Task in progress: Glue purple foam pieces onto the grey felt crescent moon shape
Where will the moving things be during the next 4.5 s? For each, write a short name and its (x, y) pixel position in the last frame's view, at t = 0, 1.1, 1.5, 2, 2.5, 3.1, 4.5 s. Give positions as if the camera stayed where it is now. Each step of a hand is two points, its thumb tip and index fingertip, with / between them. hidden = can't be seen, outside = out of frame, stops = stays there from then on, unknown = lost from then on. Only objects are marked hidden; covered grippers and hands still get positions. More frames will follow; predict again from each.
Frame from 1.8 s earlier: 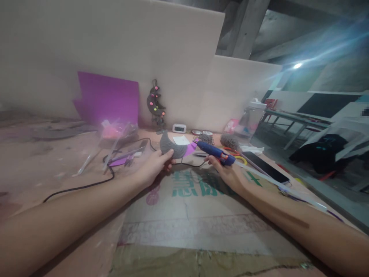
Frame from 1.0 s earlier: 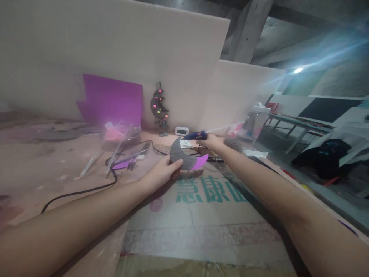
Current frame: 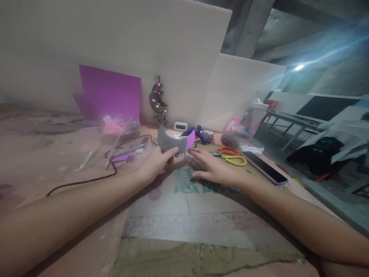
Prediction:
grey and purple crescent moon: (174, 144) (167, 138) (178, 143) (176, 149) (178, 153) (182, 156) (186, 153)
grey yarn strand: (187, 189) (195, 213) (195, 216) (189, 204) (188, 204) (205, 192) (205, 192)
left hand: (178, 148)/(175, 155) (168, 140)/(171, 146) (175, 145)/(172, 153) (182, 154)/(180, 160) unknown
right hand: (193, 177)/(188, 153) (237, 270)/(227, 253) (198, 160)/(192, 155) (191, 169)/(192, 178) (193, 171)/(192, 174) (205, 150)/(203, 151) (202, 149)/(202, 152)

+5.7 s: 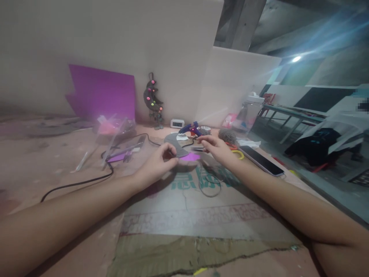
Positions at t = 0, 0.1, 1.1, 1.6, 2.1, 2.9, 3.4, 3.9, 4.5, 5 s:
grey and purple crescent moon: (179, 149) (179, 150) (179, 151) (182, 149) (186, 154) (181, 146) (181, 145) (184, 149) (181, 146) (182, 146)
left hand: (177, 160)/(175, 156) (174, 160)/(174, 155) (180, 161)/(179, 141) (181, 158)/(181, 143) (183, 160)/(185, 149) (180, 156)/(182, 152) (180, 156)/(181, 151) (183, 161)/(185, 157) (180, 157)/(182, 152) (181, 159)/(184, 152)
right hand: (201, 142)/(196, 141) (197, 144)/(191, 144) (191, 155)/(192, 157) (191, 153)/(194, 158) (192, 152)/(195, 159) (195, 150)/(199, 153) (196, 151)/(199, 153) (196, 148)/(199, 151) (195, 147)/(196, 157) (191, 152)/(195, 160)

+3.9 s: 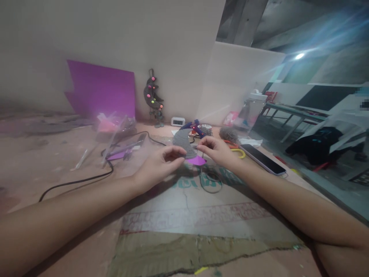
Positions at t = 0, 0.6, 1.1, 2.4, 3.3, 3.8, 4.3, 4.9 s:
grey yarn strand: (202, 182) (202, 183) (202, 184) (205, 188) (204, 181) stops
left hand: (184, 159)/(186, 155) (181, 155)/(183, 150) (182, 157)/(185, 150) (185, 160)/(182, 139) (184, 156)/(184, 159) stops
right hand: (197, 146)/(200, 149) (196, 145)/(197, 155) (193, 150)/(196, 158) (188, 161)/(191, 164) (195, 149)/(194, 153) (192, 154)/(188, 152) (192, 156)/(187, 148) (190, 160)/(190, 162)

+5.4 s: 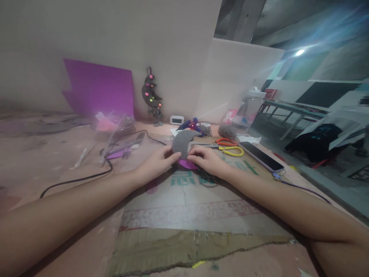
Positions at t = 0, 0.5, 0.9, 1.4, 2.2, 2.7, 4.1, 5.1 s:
right hand: (188, 157)/(189, 161) (191, 150)/(191, 158) (190, 153)/(191, 156) (190, 153)/(187, 153) (189, 153)/(191, 158) (189, 156)/(189, 160) stops

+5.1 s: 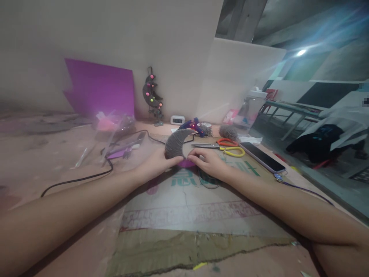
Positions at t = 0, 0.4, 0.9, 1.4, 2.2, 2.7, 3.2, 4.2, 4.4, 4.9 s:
grey and purple crescent moon: (175, 148) (171, 143) (170, 140) (169, 139) (167, 140) (166, 140) (167, 140) (166, 138) stops
blue hot glue gun: (191, 124) (191, 124) (191, 124) (191, 124) (191, 124) (191, 123) (190, 121) (209, 146) stops
grey yarn strand: (204, 182) (204, 182) (204, 180) (201, 177) (205, 172) stops
left hand: (183, 158)/(182, 156) (180, 152)/(180, 152) (179, 149)/(179, 147) (178, 148)/(178, 146) (176, 144)/(177, 145) (174, 142)/(177, 142) (174, 144)/(177, 145) (176, 145)/(172, 153) stops
right hand: (188, 157)/(188, 161) (190, 155)/(188, 151) (191, 157)/(189, 152) (197, 147)/(195, 144) (210, 140)/(207, 132) (199, 130)/(200, 123) (189, 129)/(193, 132) (204, 155)/(202, 153) (204, 154)/(204, 155) (203, 155)/(207, 156)

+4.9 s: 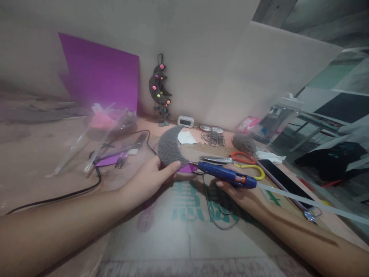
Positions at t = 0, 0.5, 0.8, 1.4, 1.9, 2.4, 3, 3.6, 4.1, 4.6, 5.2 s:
grey and purple crescent moon: (170, 150) (171, 151) (171, 151) (171, 151) (172, 151) (173, 152) (174, 154) (171, 152) (173, 156) (178, 163) (172, 153)
blue hot glue gun: (225, 174) (225, 175) (225, 174) (225, 174) (230, 162) (216, 129) (198, 129) stops
grey yarn strand: (219, 212) (219, 212) (219, 212) (219, 212) (219, 212) (219, 212) (219, 212) (219, 209) (219, 200) (218, 201) (221, 204)
left hand: (182, 163)/(175, 175) (182, 163)/(175, 175) (182, 163)/(175, 175) (183, 163)/(174, 174) (182, 164)/(174, 175) (183, 165)/(175, 175) (184, 166)/(176, 176) (183, 164)/(173, 177) (183, 169)/(171, 180) (186, 176)/(174, 185) (184, 166)/(170, 177)
right hand: (217, 179)/(220, 180) (215, 180)/(222, 182) (216, 179)/(221, 181) (216, 179)/(222, 182) (224, 167)/(225, 178) (212, 135)/(214, 135) (203, 137)/(204, 133) (203, 161)/(197, 155) (208, 159)/(209, 162) (206, 160)/(206, 163) (202, 171)/(203, 173)

